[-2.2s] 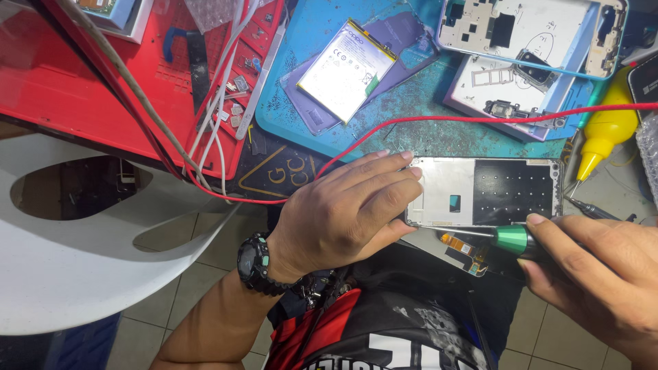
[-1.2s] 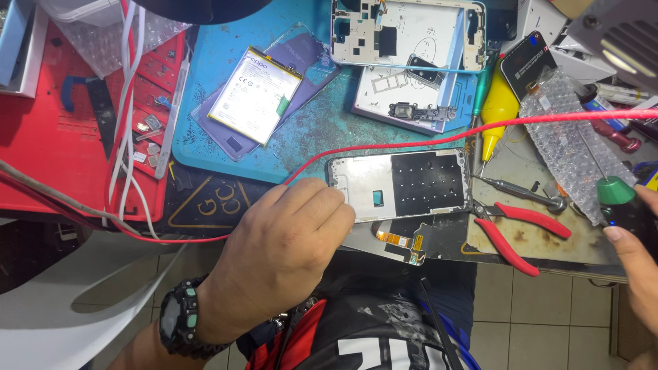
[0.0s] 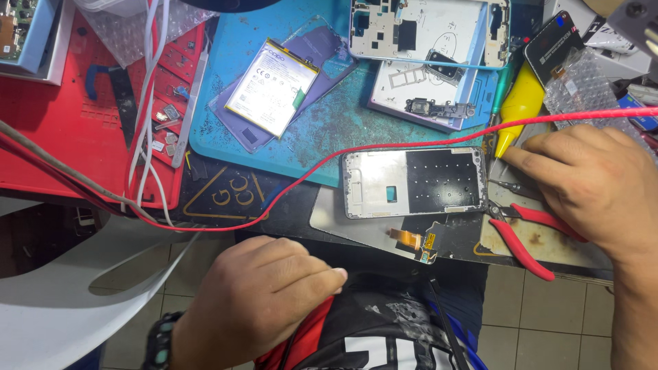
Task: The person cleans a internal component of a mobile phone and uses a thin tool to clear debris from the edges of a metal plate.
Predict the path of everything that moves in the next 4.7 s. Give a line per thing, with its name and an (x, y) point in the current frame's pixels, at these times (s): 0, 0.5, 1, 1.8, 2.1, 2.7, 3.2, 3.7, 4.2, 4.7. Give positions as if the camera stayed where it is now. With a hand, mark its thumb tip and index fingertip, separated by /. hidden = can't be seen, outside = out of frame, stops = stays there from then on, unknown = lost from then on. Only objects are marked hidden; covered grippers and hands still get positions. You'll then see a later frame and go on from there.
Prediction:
silver and black phone frame plate: (413, 182) (413, 182) (413, 182) (412, 181) (412, 207) stops
thin metal scraper tool: (497, 168) (590, 248) (465, 300) (574, 203) (549, 194) (505, 160) (508, 150) (497, 164) (489, 156) (492, 155)
left hand: (321, 299)/(330, 281) (442, 355)/(449, 291) (437, 314)/(444, 301) (384, 216)/(400, 189) (375, 228)/(399, 217) (381, 227)/(398, 217) stops
right hand: (541, 171)/(517, 157) (550, 294)/(519, 287) (483, 324)/(492, 290) (552, 197)/(554, 194) (504, 191)/(501, 183) (461, 167)/(464, 166) (494, 156)/(497, 151) (465, 169)/(462, 168) (462, 161)/(459, 161) (462, 162)/(460, 161)

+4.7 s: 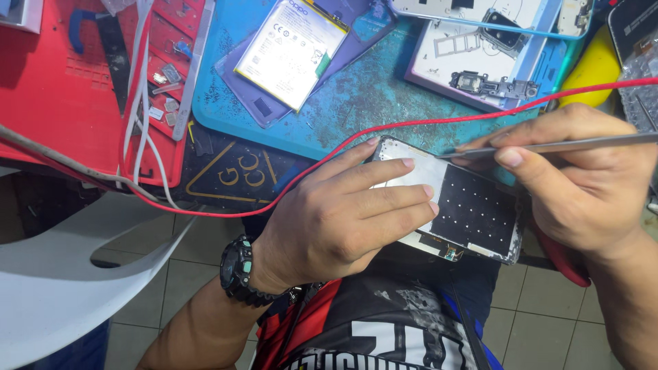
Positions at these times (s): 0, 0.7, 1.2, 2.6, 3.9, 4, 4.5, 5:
thin metal scraper tool: (555, 147) (546, 142) (539, 138) (553, 150) (521, 141) (527, 150) (632, 223) (621, 245)
left hand: (404, 222)/(429, 212) (405, 223)/(427, 211) (396, 224)/(424, 215) (401, 224)/(425, 214) (399, 223)/(427, 212) (399, 224)/(427, 214) (401, 226)/(435, 210) (398, 221)/(440, 203)
right hand: (508, 150)/(505, 149) (493, 149)/(494, 151) (484, 141)/(484, 143) (492, 148)/(484, 145) (454, 143)/(446, 135) (453, 145)/(443, 134) (583, 206)/(608, 199) (561, 212)/(572, 212)

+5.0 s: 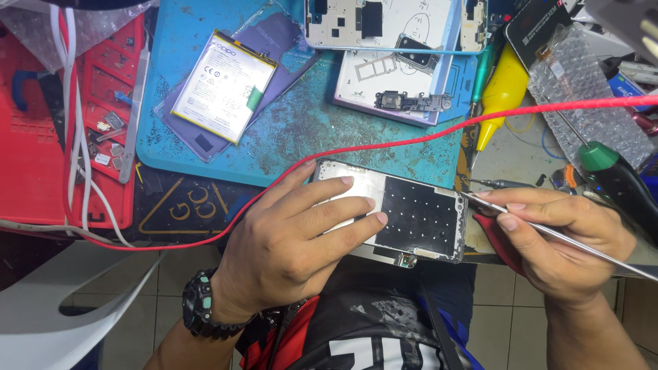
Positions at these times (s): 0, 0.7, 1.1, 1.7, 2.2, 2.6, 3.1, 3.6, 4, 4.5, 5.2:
silver and black phone frame plate: (387, 211) (389, 219) (388, 218) (389, 220) (385, 218) (381, 217) (380, 216) (376, 217) (373, 218) (373, 223) (381, 227)
thin metal scraper tool: (560, 237) (561, 233) (581, 243) (559, 244) (542, 236) (529, 240) (511, 228) (494, 226) (475, 209) (467, 218) (432, 211)
left hand: (348, 239)/(382, 218) (347, 244)/(385, 226) (350, 246)/(383, 226) (350, 247)/(382, 228) (342, 247)/(378, 228) (343, 247)/(376, 228) (340, 246)/(374, 226) (340, 248)/(370, 232) stops
right hand: (505, 212)/(514, 210) (496, 210)/(500, 201) (509, 214)/(511, 213) (488, 218)/(494, 213) (470, 213)/(477, 204) (450, 208)/(457, 194) (431, 205)/(441, 193) (415, 199)/(417, 186) (403, 195)/(404, 185) (381, 186)/(380, 175) (352, 190)/(361, 178)

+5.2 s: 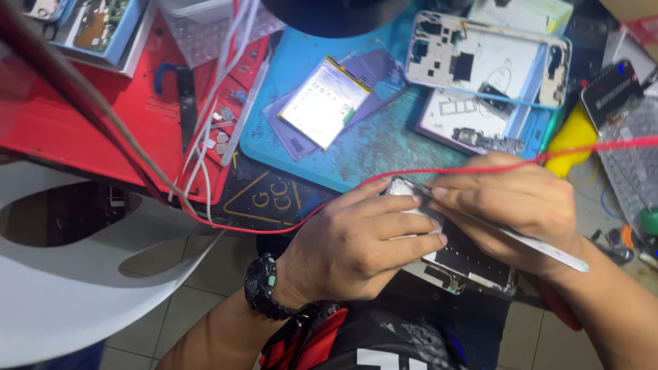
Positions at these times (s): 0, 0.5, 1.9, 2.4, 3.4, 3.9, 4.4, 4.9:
silver and black phone frame plate: (450, 238) (449, 241) (424, 223) (404, 211) (403, 206) stops
thin metal scraper tool: (504, 229) (492, 234) (470, 252) (494, 270) (487, 267) (484, 263) (493, 262) (482, 260)
left hand: (406, 255)/(439, 243) (406, 255)/(435, 243) (397, 258)/(379, 139) (394, 256)/(378, 145) (393, 255)/(380, 152) (393, 251)/(378, 157) (390, 250)/(381, 159) (389, 249)/(392, 168)
right hand: (429, 202)/(442, 192) (425, 208)/(429, 196) (414, 220)/(423, 210) (419, 238)/(415, 222) (414, 254)/(420, 243) (414, 244)/(409, 223) (428, 264)/(417, 255) (420, 263)/(410, 251)

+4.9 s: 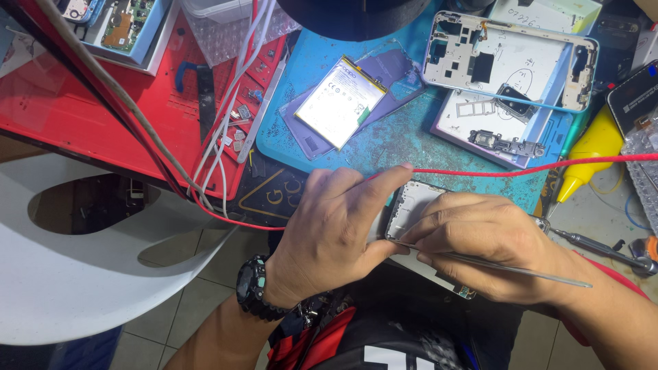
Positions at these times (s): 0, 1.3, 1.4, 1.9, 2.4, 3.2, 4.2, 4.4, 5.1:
silver and black phone frame plate: (415, 208) (457, 221) (453, 217) (464, 224) (469, 224) (469, 222) (469, 218) stops
thin metal scraper tool: (493, 265) (544, 281) (518, 278) (588, 306) (563, 302) (577, 306) (546, 291) (544, 288) (546, 285)
left hand: (399, 250)/(407, 170) (405, 253)/(422, 174) (406, 251)/(423, 174) (407, 253)/(422, 178) (409, 253)/(426, 177) (410, 254)/(423, 177) (409, 251)/(423, 173) stops
right hand: (431, 265)/(421, 253) (476, 276)/(470, 268) (454, 273)/(447, 260) (517, 295)/(515, 282) (486, 286)/(492, 277) (502, 288)/(505, 273) (480, 279)/(480, 270) (483, 275)/(480, 266) (482, 274)/(479, 263)

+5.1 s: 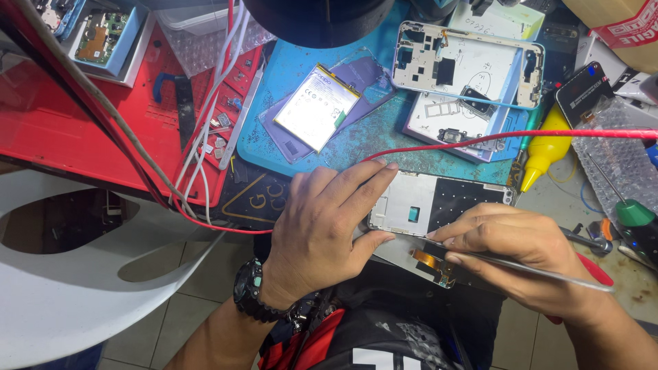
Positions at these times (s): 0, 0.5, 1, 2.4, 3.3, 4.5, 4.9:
silver and black phone frame plate: (438, 207) (438, 204) (441, 202) (450, 202) (453, 207) stops
thin metal scraper tool: (514, 265) (520, 260) (533, 331) (604, 296) (605, 313) (601, 297) (601, 296)
left hand: (390, 240)/(394, 168) (391, 240)/(391, 168) (421, 289)/(423, 285) (403, 236)/(410, 149) (398, 238)/(416, 173) stops
right hand: (458, 260)/(454, 251) (462, 256)/(457, 243) (458, 317)/(463, 299) (554, 266)/(560, 244) (537, 265)/(542, 251) (540, 261)/(540, 250) (541, 260)/(539, 248)

